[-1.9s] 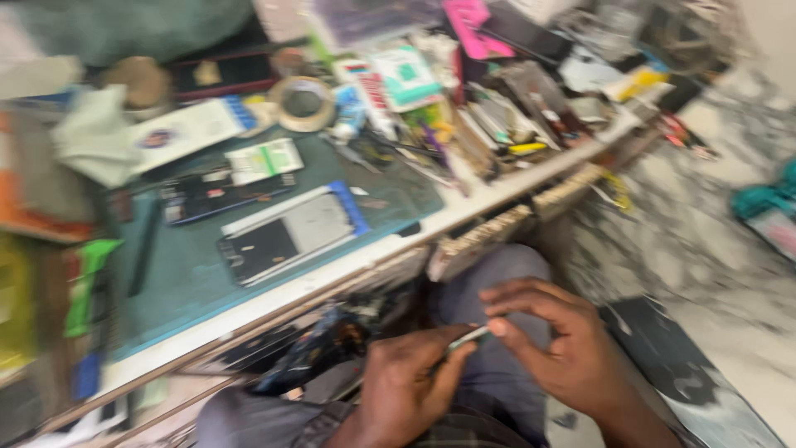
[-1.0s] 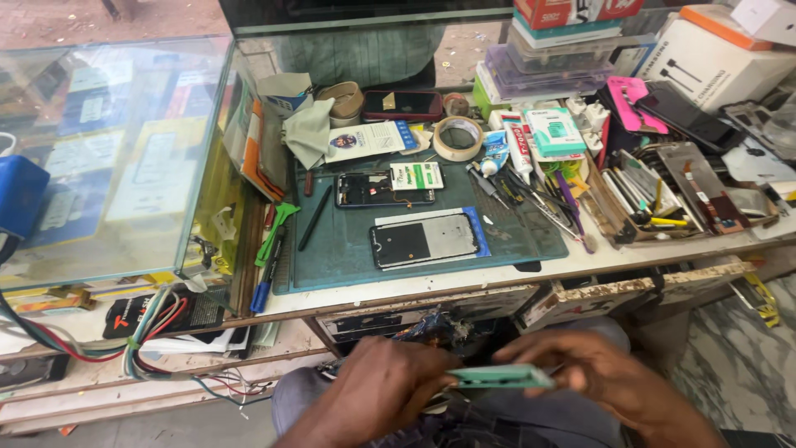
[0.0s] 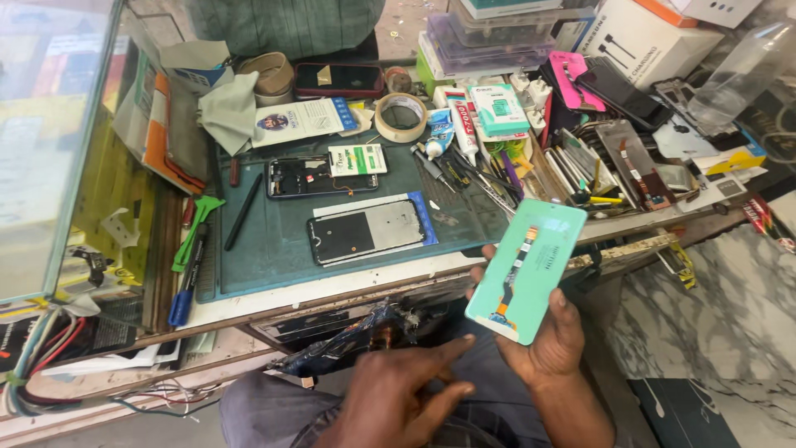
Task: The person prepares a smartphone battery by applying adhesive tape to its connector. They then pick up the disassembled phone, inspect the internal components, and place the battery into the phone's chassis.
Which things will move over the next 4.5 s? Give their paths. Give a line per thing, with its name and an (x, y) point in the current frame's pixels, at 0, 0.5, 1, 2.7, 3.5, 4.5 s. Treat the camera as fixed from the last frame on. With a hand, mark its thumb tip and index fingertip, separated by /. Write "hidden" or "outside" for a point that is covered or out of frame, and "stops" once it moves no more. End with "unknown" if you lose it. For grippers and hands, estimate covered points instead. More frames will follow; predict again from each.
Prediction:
phone screen with green backing film: (526, 270) (538, 270) (527, 281) (524, 293) (550, 278) (561, 263)
black and silver phone frame: (366, 230) (366, 230) (366, 230) (366, 230) (366, 230) (376, 208)
left hand: (461, 387)/(465, 342) (470, 372)/(460, 318) (459, 320)/(463, 334) (471, 345)/(471, 354) (319, 282)/(286, 205) (332, 245)/(312, 185)
right hand: (561, 296)/(517, 235) (551, 301)/(526, 239) (543, 313)/(513, 248) (520, 324)/(509, 263) (549, 320)/(538, 249) (562, 301)/(561, 239)

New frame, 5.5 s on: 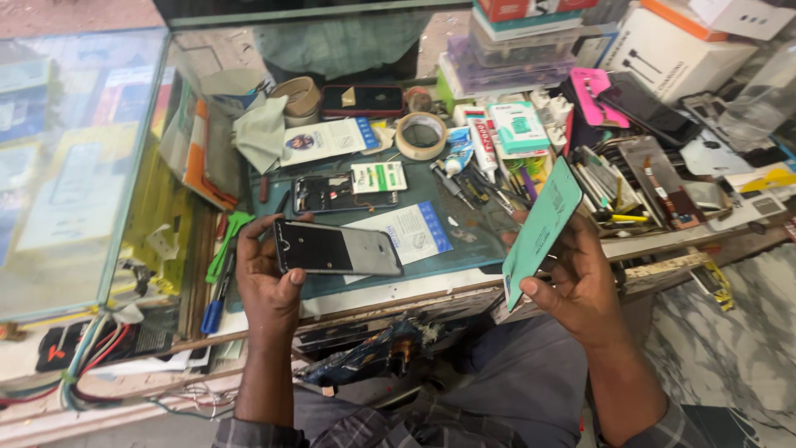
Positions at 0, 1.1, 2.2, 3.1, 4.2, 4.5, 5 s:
phone screen with green backing film: (542, 233) (468, 276) (399, 306) (405, 297) (398, 307) stops
black and silver phone frame: (338, 249) (341, 295) (378, 317) (394, 305) (391, 312) stops
left hand: (304, 269)/(275, 217) (298, 323)/(294, 239) (358, 316)/(354, 259) (403, 325)/(396, 265) (392, 331)/(386, 258) stops
right hand: (526, 284)/(550, 204) (484, 342)/(489, 236) (427, 360)/(408, 285) (430, 356)/(423, 282) (417, 362)/(407, 289) stops

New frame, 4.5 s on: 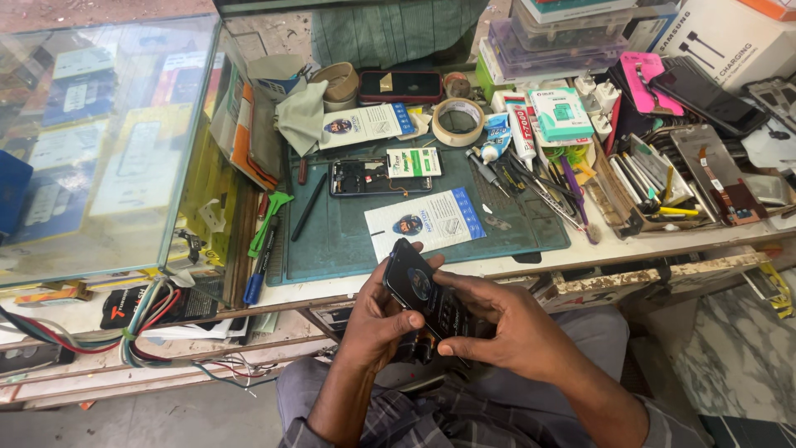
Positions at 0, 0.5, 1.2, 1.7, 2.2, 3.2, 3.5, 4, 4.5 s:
phone screen with green backing film: (427, 295) (426, 294) (404, 283) (400, 284) (401, 285) (420, 310) (411, 306) (423, 308) (450, 316)
black and silver phone frame: (420, 299) (419, 298) (401, 288) (396, 289) (397, 289) (415, 314) (406, 310) (420, 309) (446, 318)
left hand: (421, 318)/(415, 246) (421, 317)/(416, 248) (360, 271)/(385, 240) (362, 267)/(389, 244) (357, 266)/(392, 247) (389, 311)/(402, 245) (424, 356)/(423, 262) (442, 354)/(424, 261) (452, 349)/(428, 250)
right hand: (444, 351)/(435, 279) (443, 350)/(434, 279) (454, 347)/(458, 280) (434, 335)/(427, 292) (434, 337)/(426, 295) (446, 411)/(425, 300) (425, 424)/(410, 310) (434, 406)/(436, 308) (467, 376)/(461, 305)

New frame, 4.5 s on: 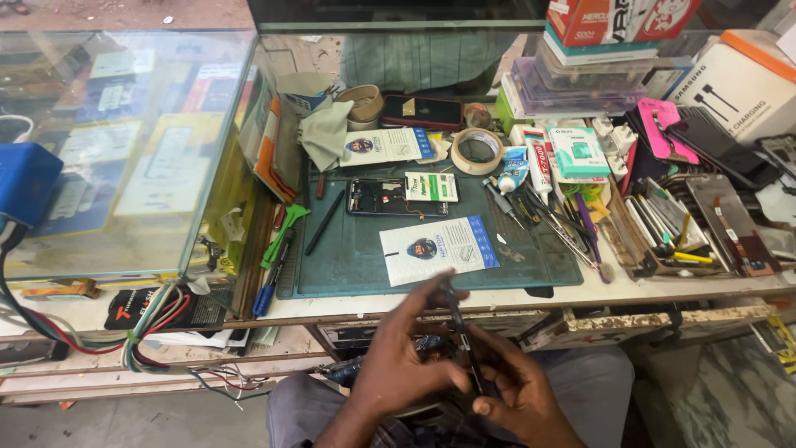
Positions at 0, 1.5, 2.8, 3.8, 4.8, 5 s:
phone screen with green backing film: (465, 341) (466, 348) (452, 314) (466, 318) (458, 327) (456, 326)
black and silver phone frame: (461, 342) (460, 352) (448, 320) (462, 322) (454, 329) (453, 328)
left hand: (469, 375)/(448, 273) (418, 311)/(421, 304) (390, 279)/(398, 277) (396, 270)/(424, 240) (390, 284)/(430, 240) (447, 304)/(410, 239)
right hand: (479, 405)/(475, 331) (513, 392)/(476, 334) (499, 361)/(498, 328) (519, 362)/(495, 341) (493, 356)/(470, 336) (493, 356)/(470, 334)

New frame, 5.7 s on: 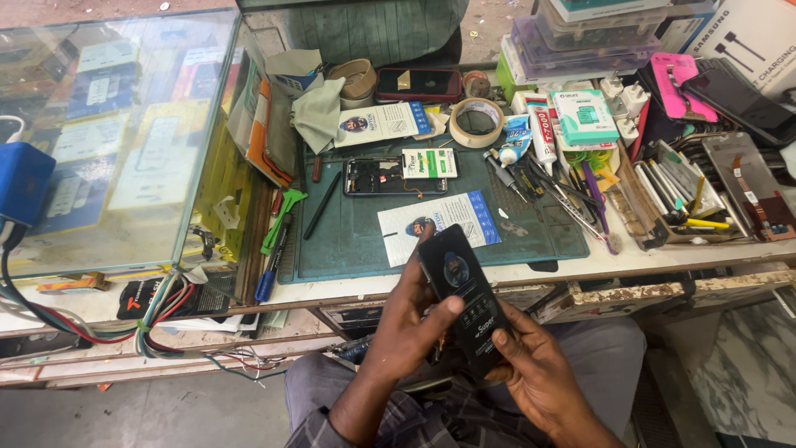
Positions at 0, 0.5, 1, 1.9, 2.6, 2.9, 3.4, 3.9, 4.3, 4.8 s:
phone screen with green backing film: (465, 301) (470, 299) (470, 300) (487, 294) (475, 298) (476, 298) (471, 310) (451, 331) (451, 332) (443, 323)
black and silver phone frame: (463, 304) (468, 301) (467, 302) (486, 297) (474, 301) (475, 301) (470, 313) (452, 329) (453, 327) (444, 319)
left hand: (457, 299)/(425, 232) (430, 286)/(433, 254) (422, 284)/(431, 257) (280, 322)/(315, 315) (295, 319)/(277, 310) (313, 333)/(329, 338) (353, 282)/(361, 299) (410, 303)/(423, 280) (394, 302)/(407, 293) (375, 310)/(392, 296)
right hand: (499, 333)/(485, 301) (500, 332)/(493, 298) (502, 333)/(495, 298) (511, 334)/(503, 295) (502, 335)/(492, 301) (505, 340)/(503, 298) (502, 350)/(502, 307) (493, 365)/(496, 321) (492, 356)/(495, 310) (501, 349)/(498, 321)

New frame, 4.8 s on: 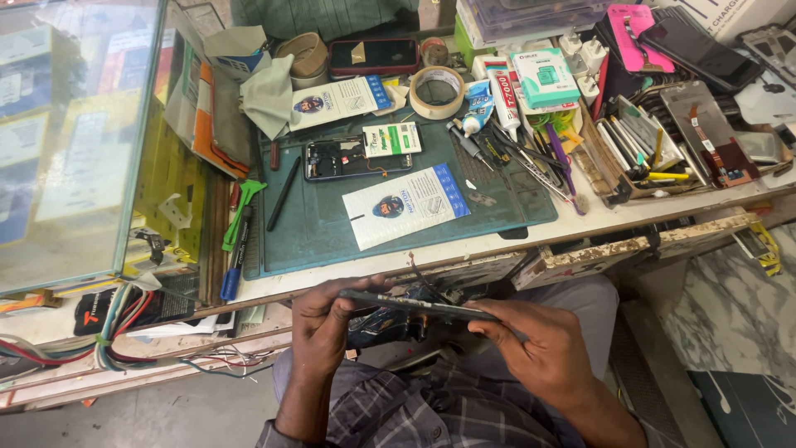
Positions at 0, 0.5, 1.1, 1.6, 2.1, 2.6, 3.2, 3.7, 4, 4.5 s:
phone screen with green backing film: (420, 307) (478, 286) (447, 214) (394, 208) hidden hidden hidden hidden hidden hidden
black and silver phone frame: (420, 304) (478, 280) (447, 209) (393, 204) (378, 217) (373, 219) (363, 220) (370, 217) (372, 214) (366, 213)
white card with blue stripe: (405, 205) (405, 205) (409, 216) (393, 228) (385, 226) stops
left hand: (350, 302)/(367, 285) (380, 292)/(375, 257) (369, 259)/(367, 236) (337, 256)/(336, 247) (329, 243)/(320, 238) (333, 248)/(318, 226) (366, 240)/(347, 228) (362, 231)/(349, 228) (357, 227)/(347, 228) (355, 228)/(348, 227)
right hand: (480, 327)/(475, 299) (532, 301)/(531, 276) (508, 222)/(503, 200) (454, 210)/(444, 194) (439, 240)/(423, 218) (397, 228)/(394, 211) (369, 227)/(362, 206) (378, 214)/(371, 197) (380, 217)/(373, 201) (376, 225)/(371, 214)

